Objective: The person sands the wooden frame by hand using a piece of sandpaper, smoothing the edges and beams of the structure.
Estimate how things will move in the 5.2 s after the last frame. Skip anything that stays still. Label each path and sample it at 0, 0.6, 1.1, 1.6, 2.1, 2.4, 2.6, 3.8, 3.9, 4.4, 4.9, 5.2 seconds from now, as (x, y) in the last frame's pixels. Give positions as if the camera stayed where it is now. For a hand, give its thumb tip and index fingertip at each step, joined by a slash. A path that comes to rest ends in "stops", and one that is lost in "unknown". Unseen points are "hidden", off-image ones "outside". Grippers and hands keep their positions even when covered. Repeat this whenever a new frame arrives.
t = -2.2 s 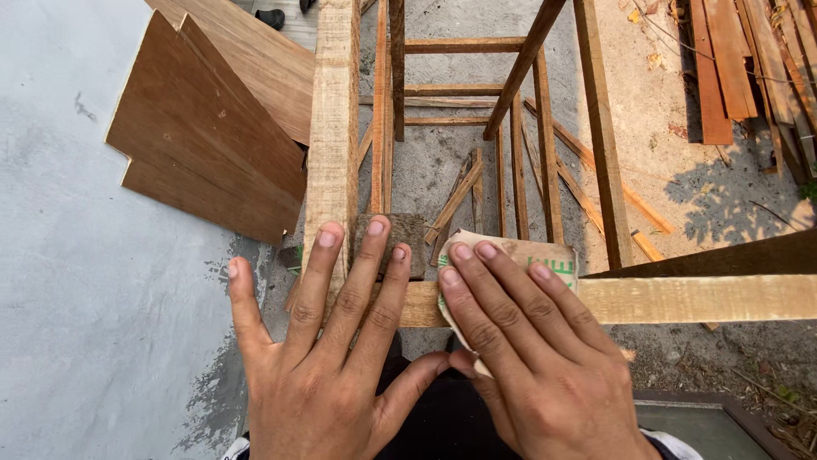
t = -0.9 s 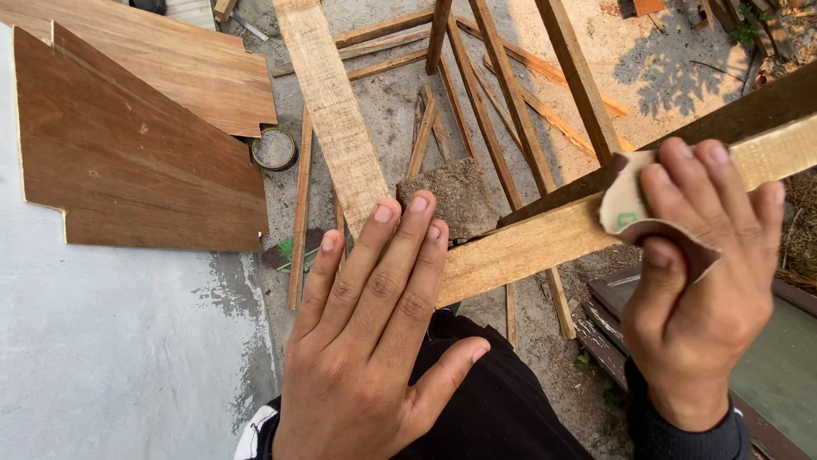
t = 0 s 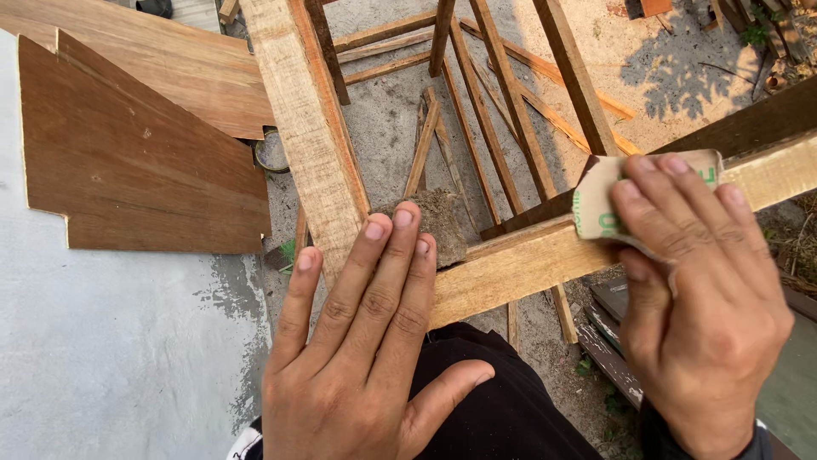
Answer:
piece of sandpaper with green lettering: (638, 198) (536, 248) (539, 264) (655, 238) (634, 281) (555, 300) (660, 288) (552, 321) (646, 284) (574, 307) (453, 335) (589, 295)
left hand: (492, 377)/(425, 250) (501, 360)/(426, 237) (492, 351)/(447, 249) (502, 356)/(447, 244) (506, 359)/(479, 255) (502, 363)/(468, 258) (486, 359)/(461, 273) (405, 362)/(433, 269) (400, 355)/(430, 278) (409, 360)/(426, 273) (384, 363)/(412, 273) (394, 367)/(418, 281)
right hand: (598, 237)/(596, 197) (494, 331)/(480, 268) (500, 322)/(496, 269) (608, 287)/(624, 231) (604, 292)/(630, 240) (540, 317)/(563, 270) (602, 316)/(617, 259) (528, 326)/(548, 288) (609, 316)/(620, 254) (560, 313)/(568, 277) (427, 336)/(438, 318) (584, 302)/(596, 245)

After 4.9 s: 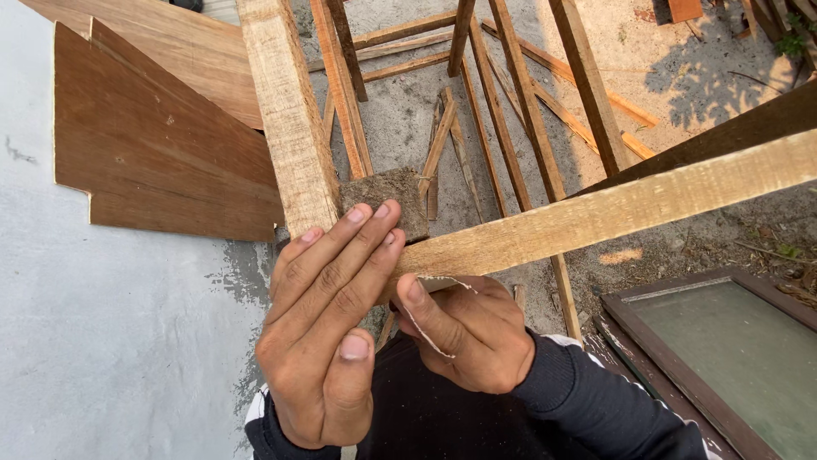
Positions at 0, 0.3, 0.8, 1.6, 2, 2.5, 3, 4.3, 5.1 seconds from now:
piece of sandpaper with green lettering: (431, 302) (565, 270) (504, 287) (585, 266) (540, 268) (549, 271) (453, 307) (634, 195) (485, 224)
left hand: (353, 307)/(390, 231) (361, 310)/(394, 239) (365, 311)/(394, 226) (365, 305)/(400, 234) (353, 313)/(390, 224) (348, 302)/(376, 226) (330, 314)/(382, 226) (334, 311)/(382, 221) (334, 329)/(379, 226)
right hand: (409, 304)/(414, 280) (559, 276)/(575, 221) (457, 294)/(468, 252) (551, 264)/(559, 221) (531, 266)/(531, 228) (542, 263)/(559, 222) (436, 319)/(438, 283) (595, 240)/(597, 213) (489, 276)/(457, 247)

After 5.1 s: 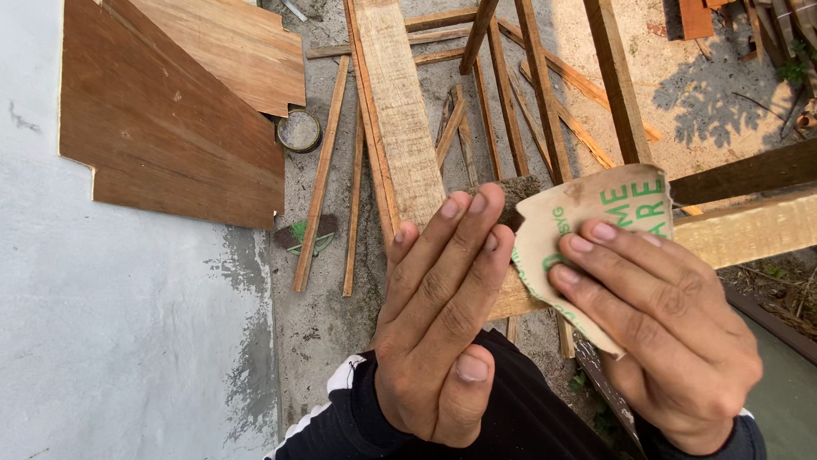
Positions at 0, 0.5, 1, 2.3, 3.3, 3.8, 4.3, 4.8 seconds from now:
piece of sandpaper with green lettering: (591, 236) (642, 232) (530, 263) (534, 254) (673, 218) (593, 236) (627, 258) (589, 280)
left hand: (455, 339)/(490, 231) (454, 329)/(474, 224) (465, 317)/(477, 216) (470, 315)/(482, 213) (453, 315)/(471, 215) (455, 319)/(474, 214) (457, 327)/(475, 223) (455, 328)/(473, 222)
right hand: (586, 291)/(560, 258) (599, 273)/(580, 241) (508, 334)/(481, 303) (514, 337)/(495, 306) (640, 250)/(633, 233) (554, 287)/(547, 261) (553, 305)/(573, 280) (535, 311)/(546, 282)

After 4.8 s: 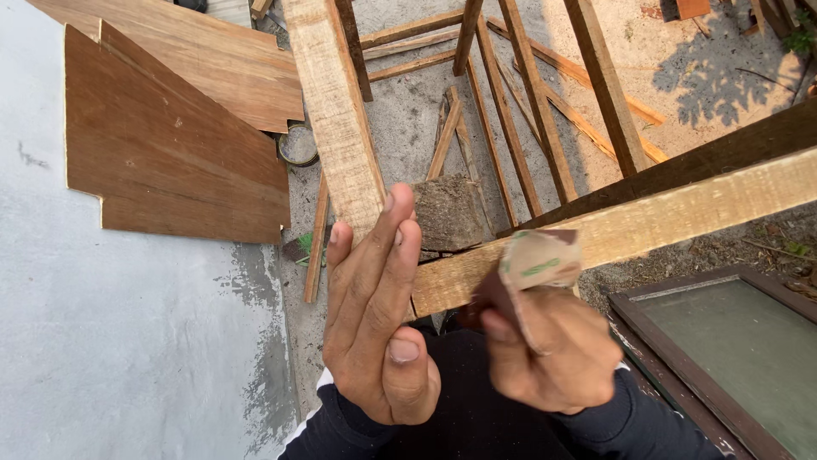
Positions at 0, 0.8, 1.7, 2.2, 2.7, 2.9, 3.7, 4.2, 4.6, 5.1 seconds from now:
piece of sandpaper with green lettering: (530, 271) (651, 246) (572, 217) (550, 244) (532, 253) (741, 189) (772, 176) outside outside outside
left hand: (383, 329)/(401, 226) (397, 316)/(420, 225) (394, 319)/(413, 227) (390, 319)/(413, 231) (461, 313)/(428, 224) (542, 320)/(499, 234) (652, 253)/(629, 212) (634, 251)/(613, 218) (642, 254)/(619, 214) (720, 298)/(671, 195)
right hand: (486, 305)/(487, 276) (623, 279)/(601, 253) (515, 295)/(492, 248) (508, 296)/(487, 259) (511, 310)/(498, 263) (687, 234)/(674, 204) (741, 225)/(730, 198) outside (816, 179)/(807, 163) outside/(810, 148)

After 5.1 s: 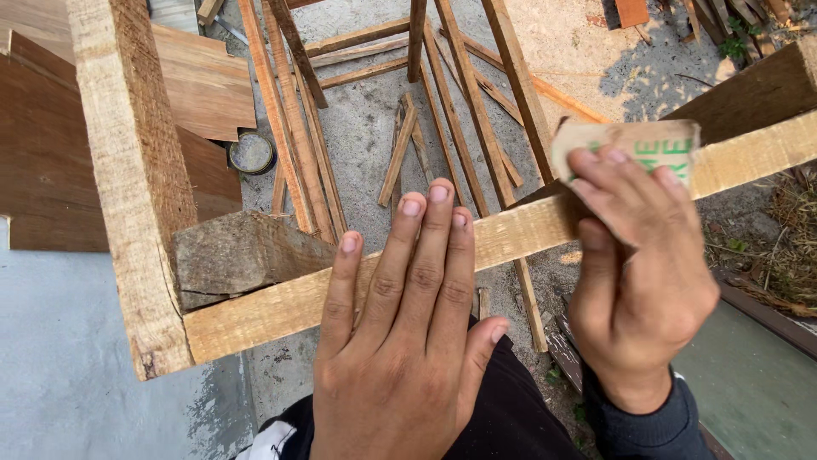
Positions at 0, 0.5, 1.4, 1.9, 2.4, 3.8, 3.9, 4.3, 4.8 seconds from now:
piece of sandpaper with green lettering: (623, 166) (652, 180) (676, 150) (679, 159) outside (723, 185) (658, 206) (673, 209) (575, 244)
left hand: (509, 328)/(460, 225) (531, 268)/(497, 189) (609, 256)/(595, 184) (593, 267)/(585, 194) (598, 278)/(588, 200) (522, 266)/(534, 231) (522, 268)/(535, 229) (515, 302)/(481, 254) (460, 329)/(439, 276)
right hand: (591, 201)/(579, 177) (605, 231)/(602, 207) (662, 190)/(645, 171) (666, 220)/(641, 198) (788, 158)/(798, 133) (700, 209)/(703, 187) (641, 226)/(658, 210) (658, 229)/(659, 204) (565, 258)/(580, 243)

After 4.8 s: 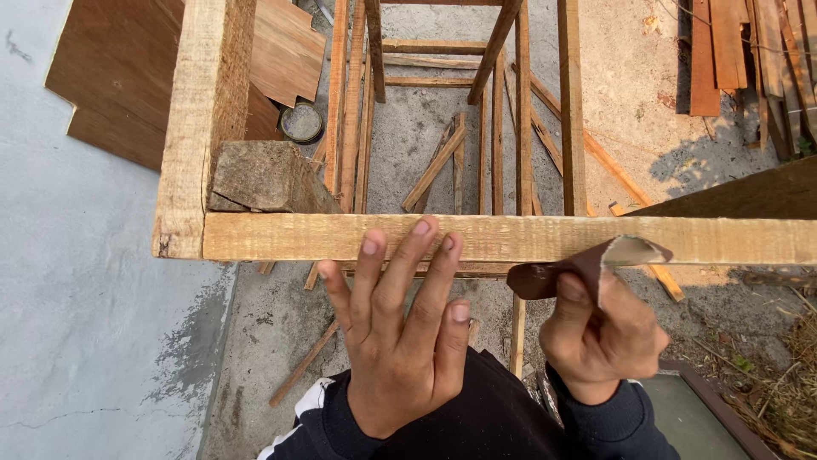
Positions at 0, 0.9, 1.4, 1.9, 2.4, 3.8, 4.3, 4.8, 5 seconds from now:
piece of sandpaper with green lettering: (590, 266) (485, 216) (399, 202) (364, 210) (327, 203) (355, 209) (555, 212) (612, 219) (488, 220)
left hand: (460, 304)/(457, 247) (355, 301)/(348, 236) (325, 277)/(324, 218) (307, 285)/(264, 213) (288, 291)/(251, 206) (292, 288)/(259, 209) (371, 309)/(355, 225) (413, 309)/(384, 230) (422, 306)/(418, 236)
right hand: (576, 277)/(595, 266) (456, 262)/(464, 253) (374, 261)/(370, 238) (371, 263)/(349, 238) (333, 232)/(311, 204) (344, 262)/(327, 237) (511, 234)/(502, 206) (555, 256)/(554, 225) (483, 274)/(463, 241)

